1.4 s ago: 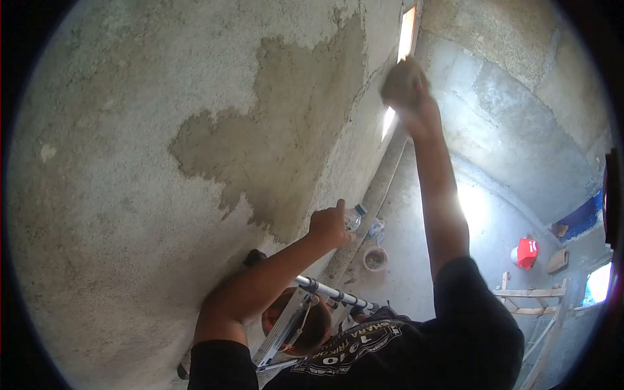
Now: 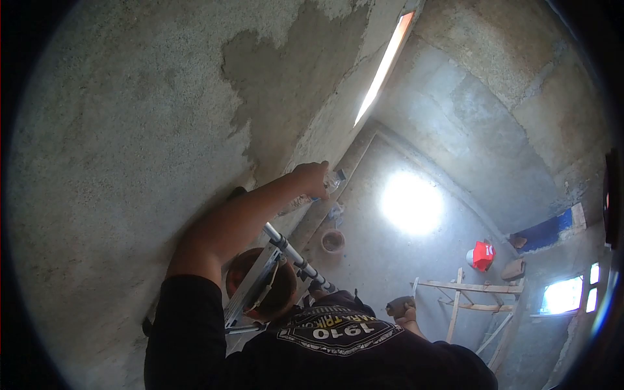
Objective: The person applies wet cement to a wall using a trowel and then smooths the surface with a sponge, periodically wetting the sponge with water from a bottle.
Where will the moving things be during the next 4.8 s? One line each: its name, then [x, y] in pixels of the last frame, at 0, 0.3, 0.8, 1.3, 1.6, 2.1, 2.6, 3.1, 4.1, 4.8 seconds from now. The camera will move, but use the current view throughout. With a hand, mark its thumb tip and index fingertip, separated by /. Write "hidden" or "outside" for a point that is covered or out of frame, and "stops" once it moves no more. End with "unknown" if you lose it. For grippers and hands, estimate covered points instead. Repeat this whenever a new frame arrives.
clear plastic water bottle: [330, 182] [331, 189] [327, 186] [327, 196] [328, 191] stops
brown cement-stained sponge: [400, 306] [394, 303] [390, 328] [393, 333] [406, 296] [411, 209] [359, 144] [338, 97] [357, 90] [366, 113]
left hand: [324, 200]/[323, 170] [322, 208]/[326, 176] [316, 205]/[325, 175] [312, 212]/[326, 182] [312, 208]/[325, 179] [313, 208]/[321, 180] [315, 203]/[321, 180] stops
right hand: [404, 302]/[403, 298] [401, 300]/[399, 295] [394, 324]/[384, 323] [397, 326]/[391, 321] [414, 294]/[412, 287] [416, 205]/[411, 192] [363, 137]/[360, 130] [341, 89]/[343, 91] [356, 89]/[357, 85] [379, 109]/[371, 104]

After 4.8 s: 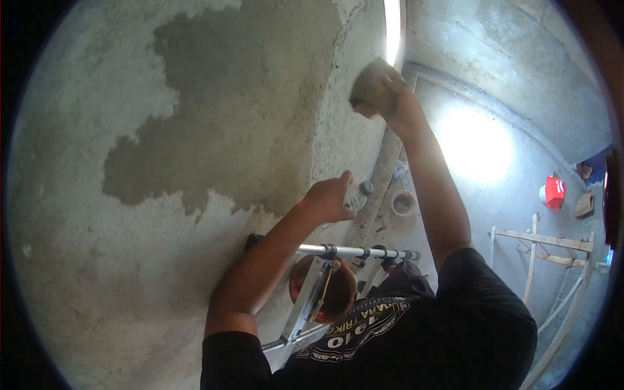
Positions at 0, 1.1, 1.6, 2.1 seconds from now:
clear plastic water bottle: [355, 198] [362, 207] stops
brown cement-stained sponge: [373, 87] [392, 209] [387, 212] [384, 209]
left hand: [349, 217]/[347, 183] [355, 228]/[357, 193] stops
right hand: [387, 78]/[376, 72] [404, 204]/[391, 198] [393, 211]/[384, 201] [391, 209]/[381, 199]

